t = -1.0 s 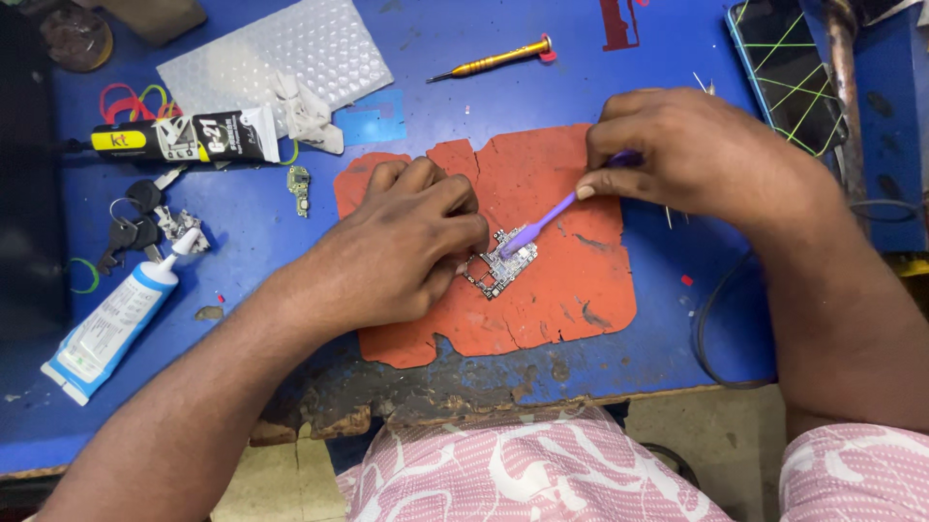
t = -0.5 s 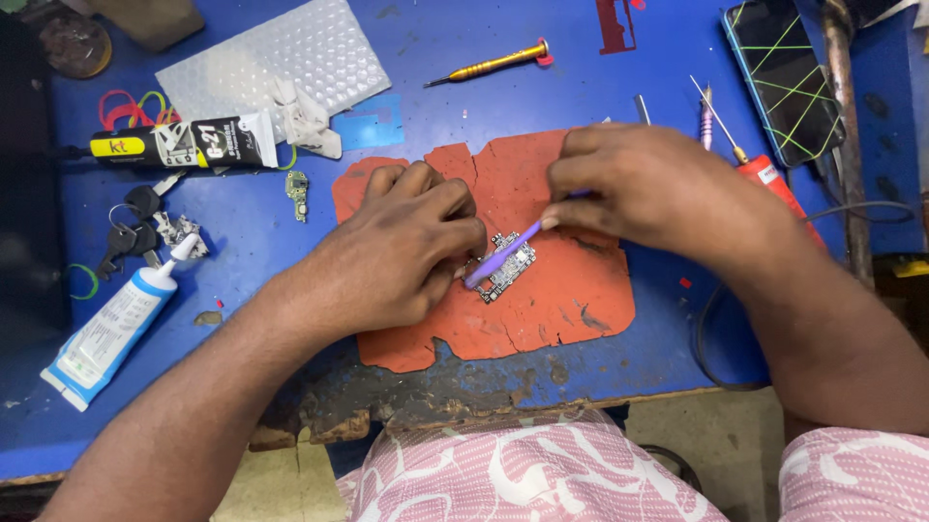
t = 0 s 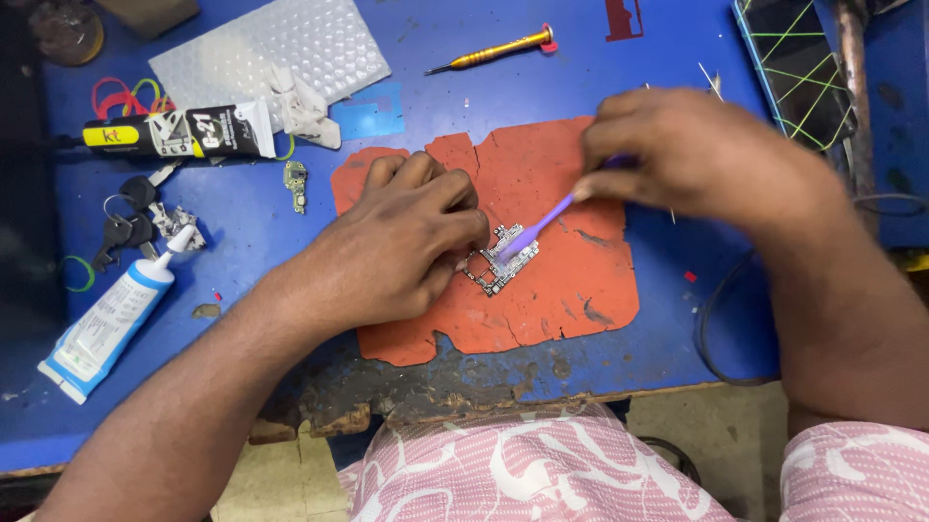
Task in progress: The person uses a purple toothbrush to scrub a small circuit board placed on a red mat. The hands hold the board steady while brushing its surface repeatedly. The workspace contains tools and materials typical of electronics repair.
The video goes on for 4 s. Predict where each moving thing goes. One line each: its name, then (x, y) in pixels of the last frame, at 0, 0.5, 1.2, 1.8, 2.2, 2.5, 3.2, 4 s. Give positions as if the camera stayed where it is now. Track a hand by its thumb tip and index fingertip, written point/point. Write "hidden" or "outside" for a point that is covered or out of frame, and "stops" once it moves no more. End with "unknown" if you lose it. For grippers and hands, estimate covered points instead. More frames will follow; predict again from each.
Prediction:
purple toothbrush: (562, 207) (538, 223) (546, 215) (560, 197) (555, 202) (560, 198) (557, 205) (574, 193)
right hand: (584, 199)/(598, 169) (560, 224)/(584, 198) (563, 219)/(579, 186) (576, 193)/(590, 160) (570, 197)/(576, 167) (573, 198)/(577, 171) (580, 202)/(583, 173) (593, 183)/(605, 160)

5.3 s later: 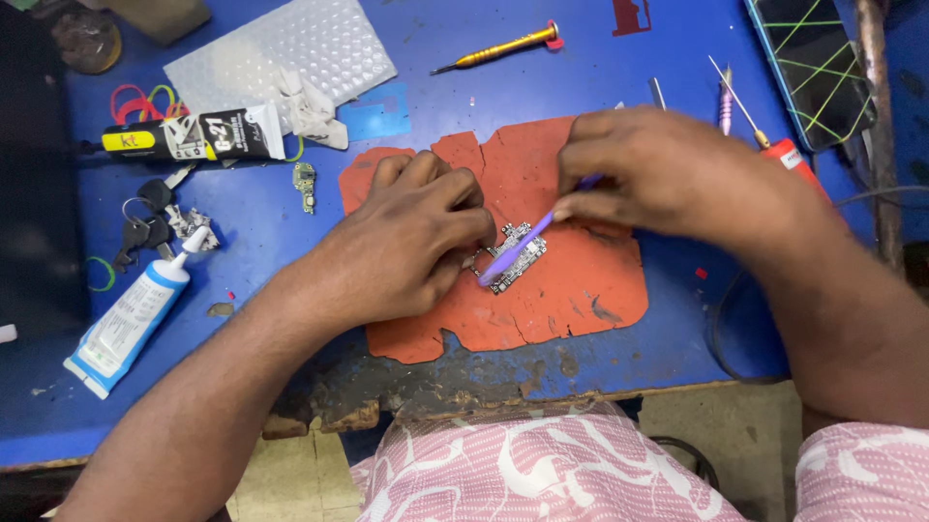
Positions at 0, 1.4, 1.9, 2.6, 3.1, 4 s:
purple toothbrush: (543, 225) (574, 201) (560, 212) (540, 232) (574, 205) (539, 226)
left hand: (461, 258)/(480, 249) (445, 250)/(476, 236) stops
right hand: (567, 221)/(586, 193) (595, 201)/(605, 173) (581, 209)/(599, 182) (570, 228)/(587, 202) (593, 198)/(603, 173) (571, 221)/(584, 197)

